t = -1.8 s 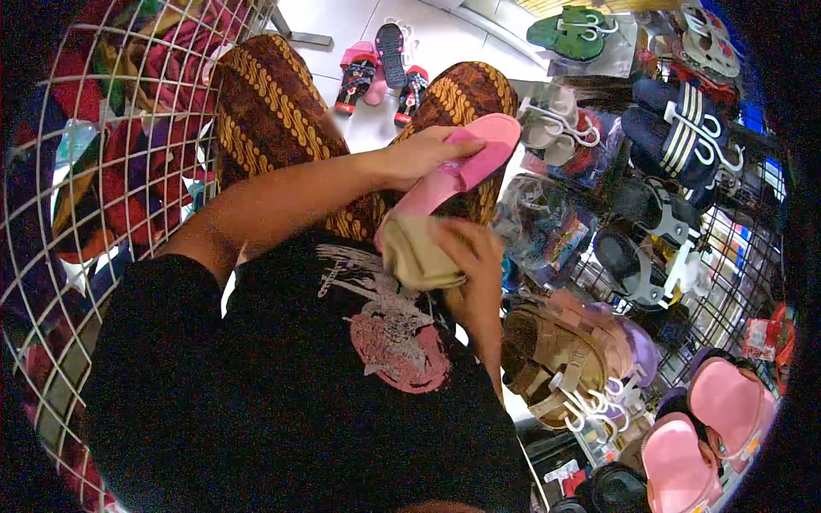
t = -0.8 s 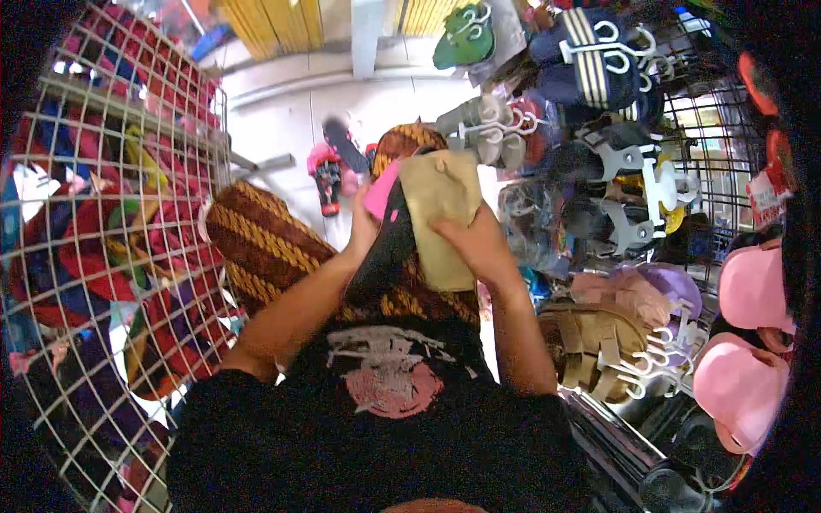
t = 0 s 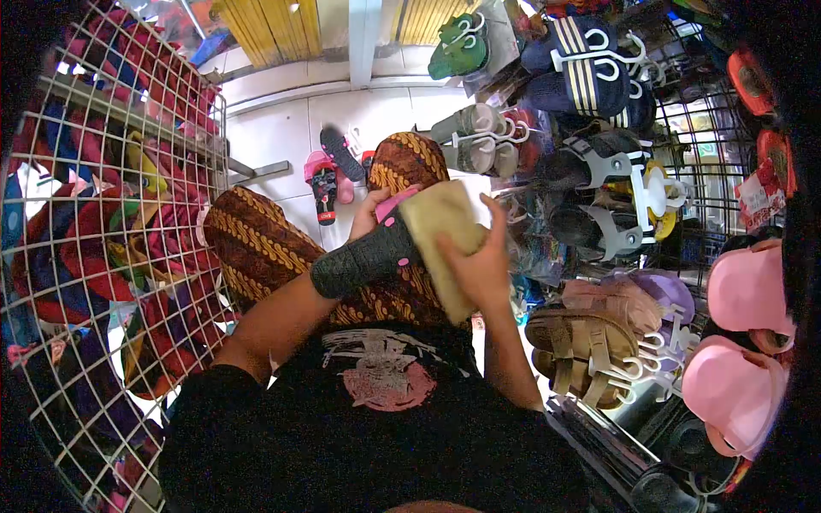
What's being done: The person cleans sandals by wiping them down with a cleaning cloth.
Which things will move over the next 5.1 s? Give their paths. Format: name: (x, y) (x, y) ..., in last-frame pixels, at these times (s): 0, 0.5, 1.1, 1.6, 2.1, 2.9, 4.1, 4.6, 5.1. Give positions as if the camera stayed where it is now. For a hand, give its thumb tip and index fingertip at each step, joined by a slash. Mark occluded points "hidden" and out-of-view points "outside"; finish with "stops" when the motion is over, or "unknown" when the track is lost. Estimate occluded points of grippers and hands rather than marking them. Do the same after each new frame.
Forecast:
beige cleaning cloth: (446, 241) (465, 237) (436, 235) (438, 240) (459, 232) (448, 232) (451, 216) (465, 204) (449, 202)
right hand: (445, 231)/(477, 199) (450, 230)/(488, 197) (421, 239)/(451, 194) (422, 246)/(453, 202) (440, 222)/(476, 190) (430, 240)/(469, 200) (434, 225)/(467, 183) (446, 199)/(481, 167) (437, 201)/(473, 167)

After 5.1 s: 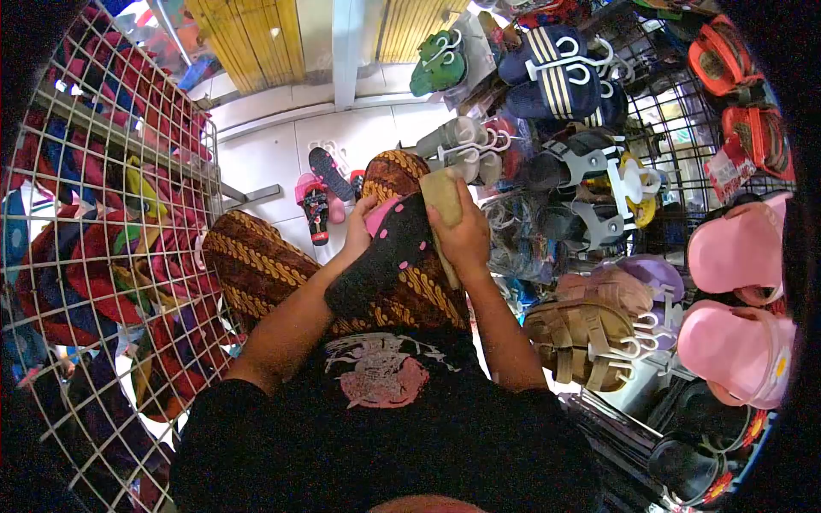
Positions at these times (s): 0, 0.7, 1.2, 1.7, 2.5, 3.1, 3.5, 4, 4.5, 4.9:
pink slide sandal with black sole: (382, 254) (377, 255) (362, 264) (358, 255) (354, 241) (356, 238) (355, 237) (352, 238) (352, 236) (347, 242)
beige cleaning cloth: (441, 212) (439, 219) (386, 242) (381, 233) (381, 222) (390, 203) (385, 200) (376, 205) (375, 205) (368, 216)
left hand: (373, 194)/(398, 193) (375, 197)/(402, 196) (366, 197)/(396, 201) (342, 188)/(370, 183) (354, 177)/(381, 177) (354, 182)/(374, 182) (355, 183)/(373, 186) (365, 193)/(374, 188) (354, 184)/(365, 182) (352, 181)/(372, 182)
right hand: (430, 211)/(460, 177) (425, 234)/(442, 198) (386, 281)/(379, 249) (386, 263)/(387, 223) (386, 252)/(394, 212) (390, 234)/(398, 197) (388, 231)/(396, 195) (382, 234)/(387, 197) (382, 235)/(389, 198) (381, 238)/(386, 190)

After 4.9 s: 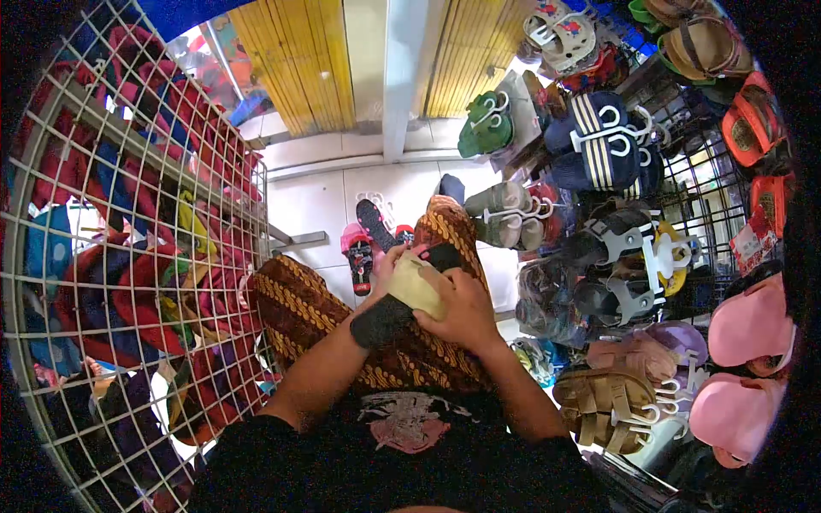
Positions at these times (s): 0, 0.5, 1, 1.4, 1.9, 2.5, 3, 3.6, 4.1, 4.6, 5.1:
pink slide sandal with black sole: (393, 303) (406, 295) (405, 295) (409, 290) (402, 299) (392, 302) (407, 286) (409, 279) (391, 289) (395, 287) (395, 299)
beige cleaning cloth: (417, 283) (447, 263) (437, 274) (468, 268) (437, 288) (421, 292) (391, 319) (391, 307) (415, 296) (468, 270) (480, 277)
right hand: (427, 305)/(435, 260) (440, 284)/(456, 243) (437, 300)/(451, 261) (460, 276)/(478, 247) (432, 316)/(444, 273) (418, 319)/(429, 276) (403, 340)/(400, 299) (400, 331)/(401, 289) (417, 324)/(427, 284) (461, 273)/(479, 251) (475, 281)/(490, 258)

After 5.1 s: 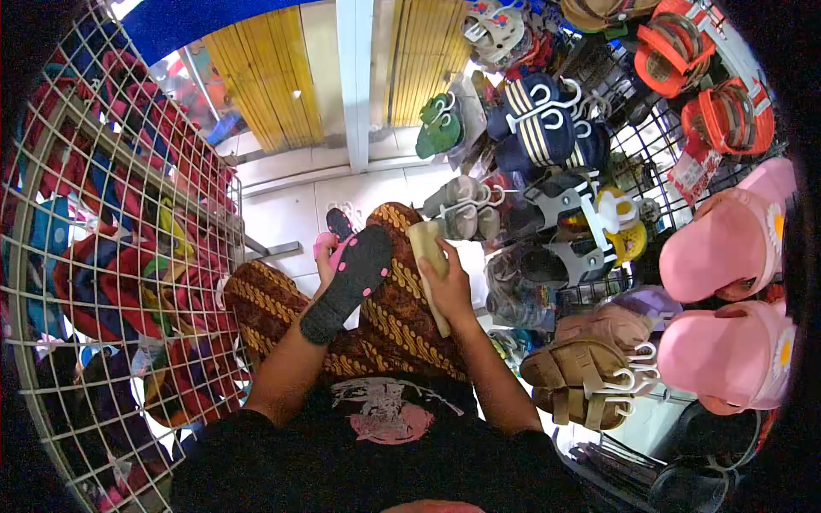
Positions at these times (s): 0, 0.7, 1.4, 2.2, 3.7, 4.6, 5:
pink slide sandal with black sole: (348, 282) (403, 303) (406, 311) (406, 310) (399, 325) (410, 321) (411, 326)
beige cleaning cloth: (428, 259) (434, 323) (420, 338) (434, 384) (484, 337) (389, 254) (415, 316)
left hand: (339, 232)/(365, 236) (410, 270)/(400, 254) (410, 274)/(416, 262) (408, 268)/(417, 262) (395, 334)/(407, 311) (391, 254)/(402, 251) (403, 261)/(404, 256)
right hand: (423, 262)/(438, 241) (429, 333)/(444, 313) (437, 336)/(414, 314) (452, 387)/(431, 365) (455, 335)/(454, 321) (412, 266)/(401, 240) (432, 318)/(419, 299)

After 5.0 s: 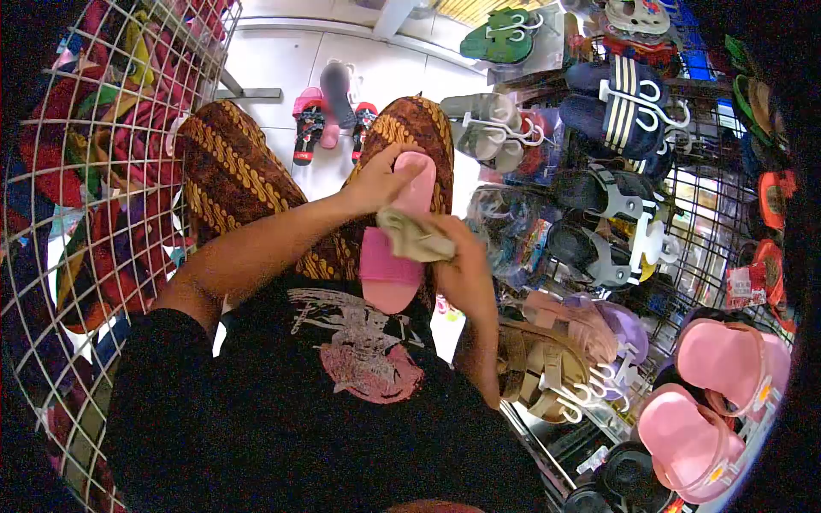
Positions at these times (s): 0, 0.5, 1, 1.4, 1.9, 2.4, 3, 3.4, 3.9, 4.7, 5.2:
pink slide sandal with black sole: (398, 239) (390, 213) (367, 229) (374, 220) (385, 226) (380, 228) (387, 233) (389, 213) (388, 201) (384, 209) (387, 198)
beige cleaning cloth: (414, 235) (441, 179) (444, 183) (469, 173) (415, 154) (395, 193) (407, 158) (485, 195) (452, 193) (452, 194) (441, 209)
left hand: (420, 161)/(419, 153) (394, 129)/(410, 139) (412, 135)/(410, 163) (396, 123)/(414, 145) (398, 149)/(410, 136) (397, 154)/(408, 146) (405, 182)/(417, 159) (392, 132)/(413, 145) (392, 113)/(419, 125) (378, 185)/(396, 208) (398, 164)/(410, 146)
right hand: (434, 245)/(428, 218) (435, 201)/(449, 183) (439, 205)/(452, 184) (454, 191)/(470, 179) (433, 183)/(432, 150) (426, 204)/(415, 168) (430, 189)/(420, 153) (467, 222)/(483, 191) (439, 215)/(466, 188) (441, 212)/(469, 190) (433, 218)/(457, 192)

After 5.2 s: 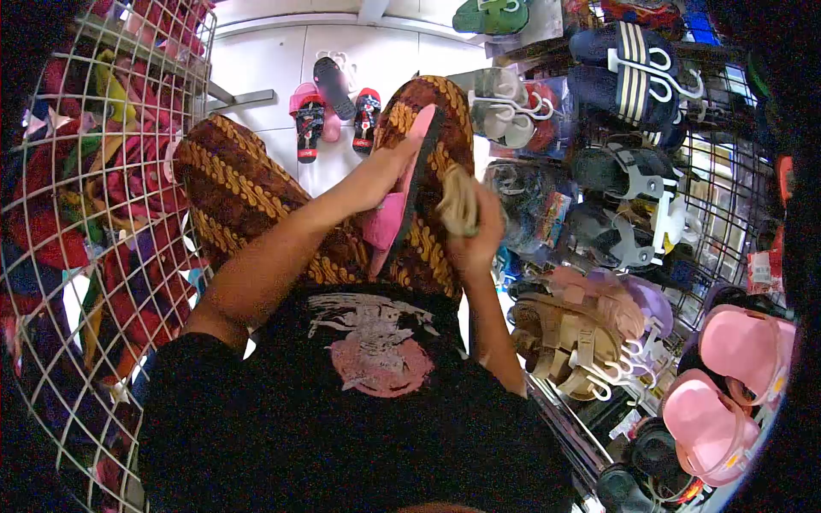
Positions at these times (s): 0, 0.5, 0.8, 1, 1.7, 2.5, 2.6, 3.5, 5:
pink slide sandal with black sole: (400, 192) (402, 193) (391, 208) (400, 208) (375, 167) (367, 157) (360, 157) (423, 231) (357, 229)
beige cleaning cloth: (458, 201) (417, 261) (428, 200) (438, 148) (417, 143) (406, 245) (408, 246) (495, 167) (380, 193)
left hand: (407, 156)/(417, 135) (415, 164)/(420, 131) (411, 175)/(409, 150) (401, 180)/(405, 158) (385, 121)/(398, 127) (358, 103)/(394, 118) (352, 100)/(387, 115) (437, 231)/(454, 152) (338, 127)/(380, 119)
right hand: (451, 211)/(473, 182) (429, 257)/(404, 235) (442, 198)/(422, 172) (453, 157)/(452, 122) (431, 160)/(420, 118) (406, 251)/(378, 230) (407, 252)/(382, 231) (503, 199)/(523, 160) (414, 210)/(391, 167)

